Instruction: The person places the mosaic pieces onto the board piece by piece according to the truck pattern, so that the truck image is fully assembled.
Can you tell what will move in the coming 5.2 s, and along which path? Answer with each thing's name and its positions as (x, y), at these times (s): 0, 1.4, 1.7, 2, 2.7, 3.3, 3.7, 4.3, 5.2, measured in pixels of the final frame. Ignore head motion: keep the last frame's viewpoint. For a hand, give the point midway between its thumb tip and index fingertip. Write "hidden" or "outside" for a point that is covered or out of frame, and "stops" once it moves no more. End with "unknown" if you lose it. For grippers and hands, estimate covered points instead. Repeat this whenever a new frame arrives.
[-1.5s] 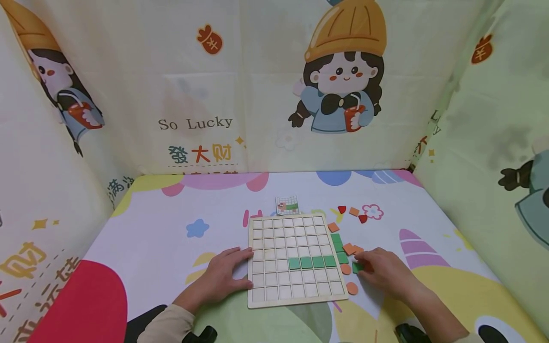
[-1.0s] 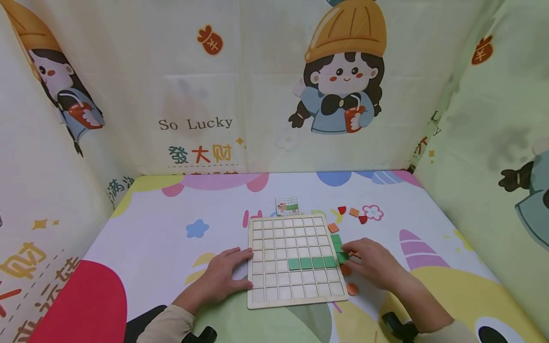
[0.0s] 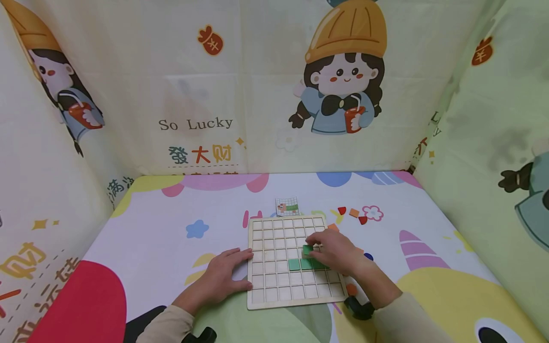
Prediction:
green square tile: (307, 251) (292, 253) stops
right hand: (308, 252) (291, 254) (291, 254) (291, 254) (306, 247) (337, 252) (343, 254) (345, 258) (342, 261)

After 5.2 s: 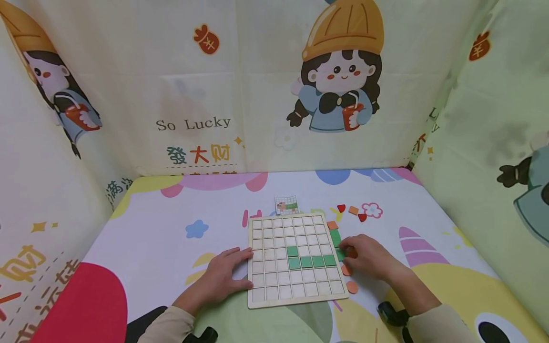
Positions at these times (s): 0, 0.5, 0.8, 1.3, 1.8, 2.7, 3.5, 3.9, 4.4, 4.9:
green square tile: (341, 254) (341, 254) (340, 250) (320, 250) (306, 250) stops
right hand: (342, 259) (342, 259) (341, 255) (323, 252) (307, 252) (302, 251) (331, 238) (338, 246) stops

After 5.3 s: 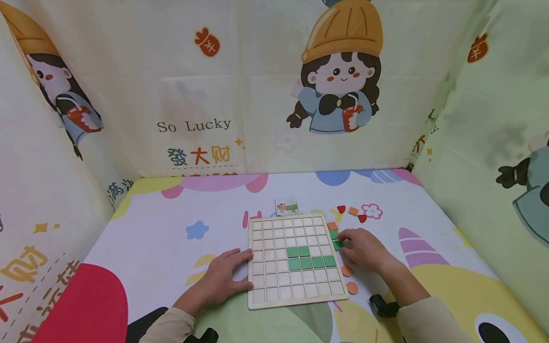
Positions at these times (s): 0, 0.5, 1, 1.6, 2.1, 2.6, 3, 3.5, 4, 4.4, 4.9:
green square tile: (337, 244) (337, 244) (337, 244) (337, 244) (336, 243) (326, 246) (321, 249) (315, 250) stops
right hand: (340, 248) (339, 248) (339, 248) (340, 246) (340, 245) (329, 249) (323, 252) (316, 253) (315, 252) (313, 252) (327, 238)

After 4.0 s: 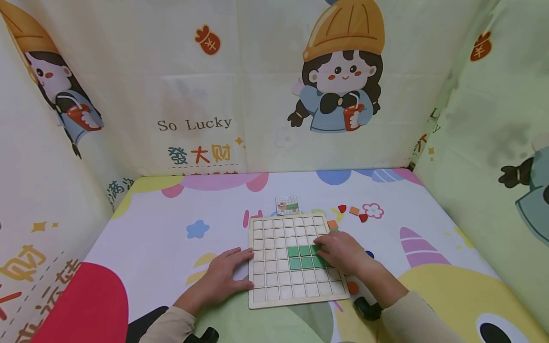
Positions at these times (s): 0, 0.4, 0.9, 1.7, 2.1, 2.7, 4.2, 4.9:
right hand: (316, 252) (314, 251) (328, 238) (336, 243) (337, 245) (337, 247) (336, 238) (338, 240)

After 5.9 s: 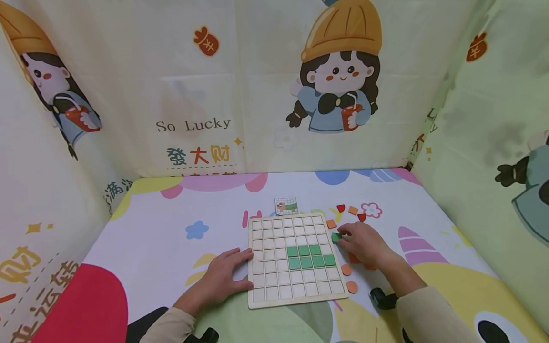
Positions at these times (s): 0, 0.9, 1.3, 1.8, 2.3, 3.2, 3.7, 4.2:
green square tile: (336, 237) (328, 247) stops
right hand: (338, 241) (331, 251) (328, 251) (327, 251) (321, 252) (323, 251) (335, 245) (348, 248)

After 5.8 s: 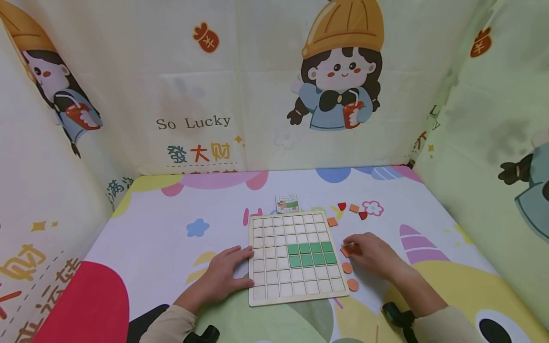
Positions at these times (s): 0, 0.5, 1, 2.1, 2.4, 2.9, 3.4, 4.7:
orange square tile: (346, 252) (342, 249) (341, 247) (287, 259) (284, 261) stops
right hand: (347, 254) (345, 253) (344, 251) (289, 262) (285, 264) (283, 265) (282, 266) (323, 247)

